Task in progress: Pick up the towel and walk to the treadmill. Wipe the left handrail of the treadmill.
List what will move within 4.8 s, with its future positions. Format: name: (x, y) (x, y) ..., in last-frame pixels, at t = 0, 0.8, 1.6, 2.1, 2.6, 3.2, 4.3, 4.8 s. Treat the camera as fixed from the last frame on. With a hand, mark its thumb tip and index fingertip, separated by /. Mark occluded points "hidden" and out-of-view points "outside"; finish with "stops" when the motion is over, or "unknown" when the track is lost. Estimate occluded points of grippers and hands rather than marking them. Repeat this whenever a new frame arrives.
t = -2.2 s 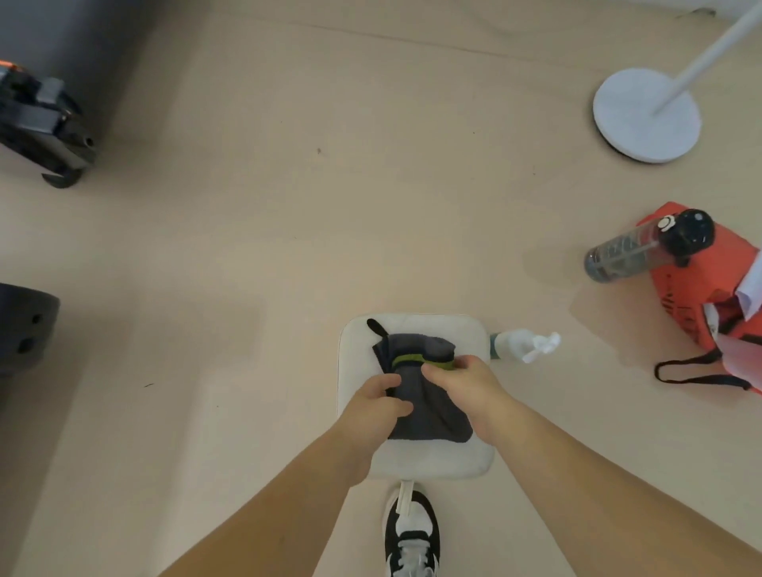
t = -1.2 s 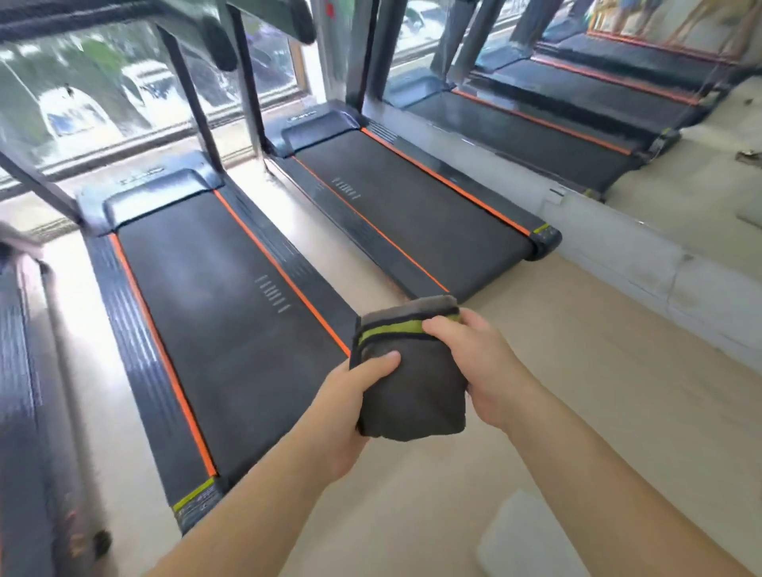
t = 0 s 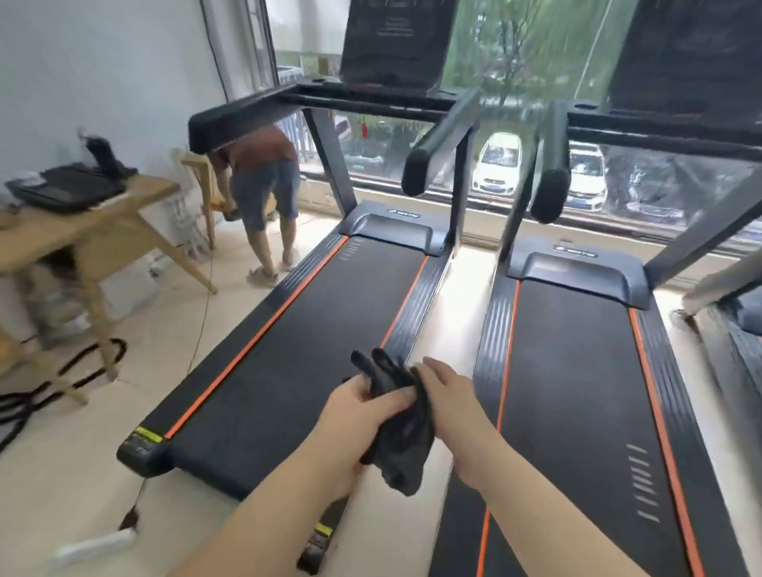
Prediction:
dark gray towel with green stripe: (399, 422) (322, 238) (325, 124) (351, 75) (324, 48) (303, 61) (319, 79) (313, 78)
left hand: (411, 397)/(407, 387) (319, 218)/(327, 219) (331, 117)/(335, 118) (354, 56)/(355, 71) (326, 31)/(326, 42) (305, 56)/(306, 57) (324, 72)/(324, 78) (319, 82)/(324, 81)
right hand: (414, 363)/(405, 364) (347, 204)/(342, 222) (337, 103)/(330, 115) (370, 45)/(367, 53) (343, 41)/(342, 44) (324, 75)/(333, 64) stops

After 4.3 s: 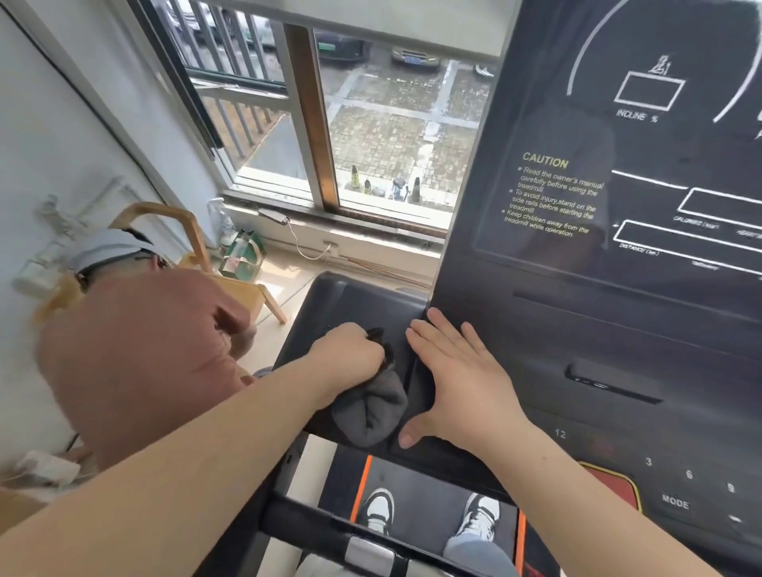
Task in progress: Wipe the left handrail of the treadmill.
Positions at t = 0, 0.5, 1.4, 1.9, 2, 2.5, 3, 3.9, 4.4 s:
dark gray towel with green stripe: (369, 399) (338, 363) (342, 415) (358, 381) (335, 366) (377, 355) (411, 386) (414, 327) (388, 303)
left hand: (378, 359)/(378, 366) (368, 408)/(377, 372) (382, 386)/(380, 381) (366, 377)/(377, 371) (376, 382)/(388, 364) (369, 380)/(375, 343) (406, 429)/(418, 373) (416, 349)/(417, 321) (378, 328)/(387, 299)
right hand: (393, 438)/(406, 319) (391, 436)/(405, 318) (393, 438)/(405, 321) (394, 439)/(403, 325) (395, 437)/(404, 323) (393, 439)/(405, 321) (395, 435)/(419, 307) stops

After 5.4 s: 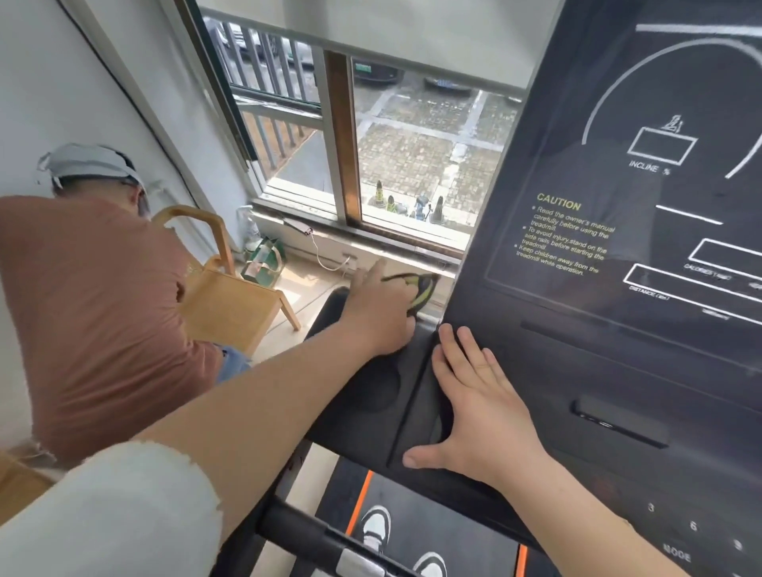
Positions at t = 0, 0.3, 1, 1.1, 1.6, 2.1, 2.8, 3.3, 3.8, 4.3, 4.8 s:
dark gray towel with green stripe: (405, 295) (422, 330) (420, 333) (410, 357) (423, 310) (352, 379) (378, 298) (352, 311) (449, 392) (360, 407) (316, 361)
left hand: (408, 317)/(408, 303) (415, 366)/(426, 342) (420, 366)/(427, 342) (401, 392)/(418, 355) (429, 326)/(424, 322) (352, 393)/(356, 377) (380, 324)/(379, 302) (356, 340)/(350, 305) (438, 421)/(446, 376) (353, 436)/(347, 387) (324, 381)/(319, 356)
right hand: (401, 453)/(434, 334) (401, 452)/(435, 334) (402, 454)/(436, 333) (401, 454)/(437, 330) (400, 453)/(436, 334) (390, 438)/(433, 324) (384, 438)/(401, 334) (393, 446)/(420, 341) (484, 438)/(474, 415) (405, 423)/(391, 379) (332, 439)/(346, 413)

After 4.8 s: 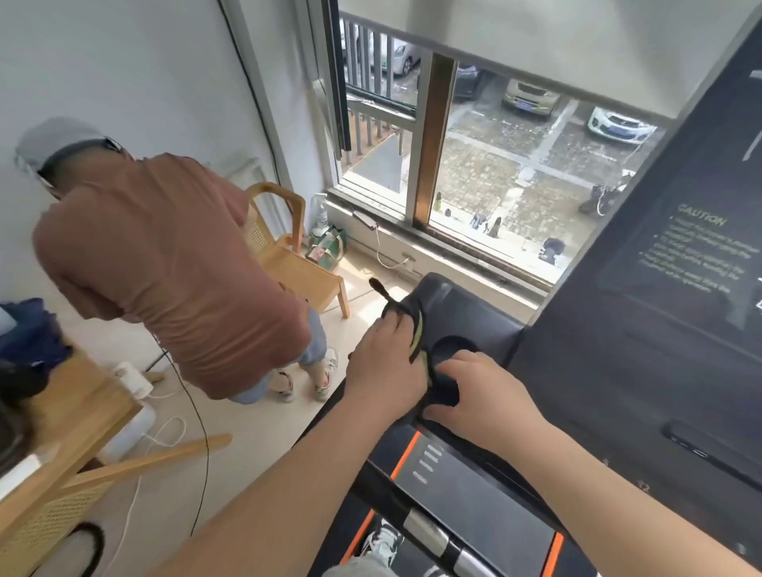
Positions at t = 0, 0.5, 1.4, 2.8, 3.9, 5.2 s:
dark gray towel with green stripe: (408, 333) (422, 324) (411, 339) (338, 429) (396, 381) (305, 482)
left hand: (415, 353)/(410, 330) (420, 324)/(421, 311) (411, 333)/(410, 312) (351, 439)/(325, 418) (396, 410)/(397, 365) (328, 558)/(309, 458)
right hand: (421, 404)/(434, 385) (411, 418)/(430, 444) (385, 508)/(403, 494) (384, 505)/(399, 495) (462, 473)/(447, 489) (364, 509)/(381, 505)

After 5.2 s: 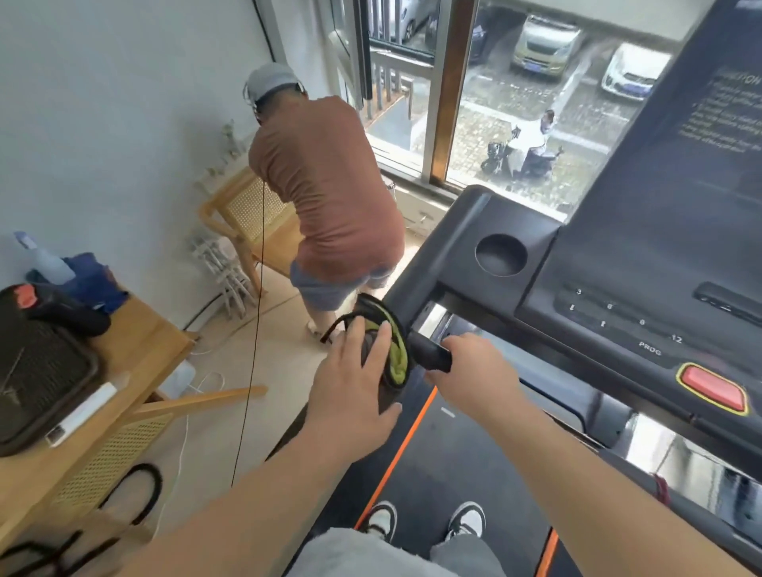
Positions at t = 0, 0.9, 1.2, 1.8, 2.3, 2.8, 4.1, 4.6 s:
dark gray towel with green stripe: (381, 345) (394, 302) (388, 320) (397, 308) (392, 281) (445, 323) (355, 346) (341, 381)
left hand: (406, 402)/(383, 326) (409, 298)/(371, 289) (406, 351)/(371, 297) (417, 336)/(378, 288) (402, 256)/(388, 290) (413, 362)/(431, 319) (356, 353)/(347, 336) (356, 410)/(325, 362)
right hand: (431, 369)/(445, 367) (446, 367)/(446, 361) (443, 362)/(447, 361) (444, 361)/(446, 360) (449, 370)/(455, 362) (434, 371)/(456, 367) (425, 369)/(444, 351) (406, 389)/(435, 360)

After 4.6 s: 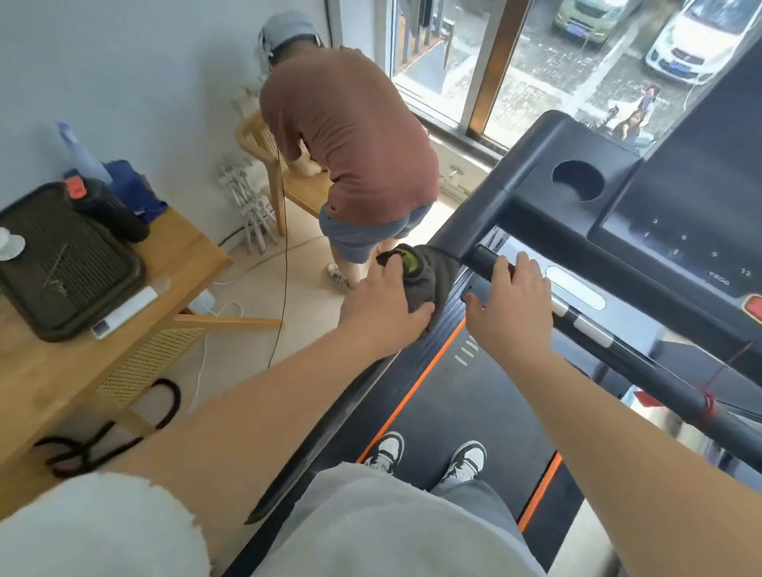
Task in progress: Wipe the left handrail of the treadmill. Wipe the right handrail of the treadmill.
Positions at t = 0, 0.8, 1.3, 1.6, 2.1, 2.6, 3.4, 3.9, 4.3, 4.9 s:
dark gray towel with green stripe: (417, 280) (378, 335) (335, 384) (305, 402) (274, 450) (378, 343) (463, 356) (451, 302) (398, 357) (359, 406)
left hand: (431, 305)/(400, 262) (390, 368)/(355, 309) (355, 407)/(325, 361) (307, 410)/(292, 391) (270, 459)/(255, 427) (383, 352)/(357, 302) (475, 399)/(468, 364) (367, 310)/(383, 288) (297, 368)/(325, 336) (239, 429)/(271, 395)
right hand: (473, 298)/(503, 275) (436, 327)/(418, 297) (372, 386)/(344, 365) (416, 376)/(388, 359) (379, 403)/(358, 387) (424, 385)/(409, 365) (466, 348)/(449, 336) (468, 265)/(456, 279) (392, 336)/(421, 343) (367, 374)/(373, 382)

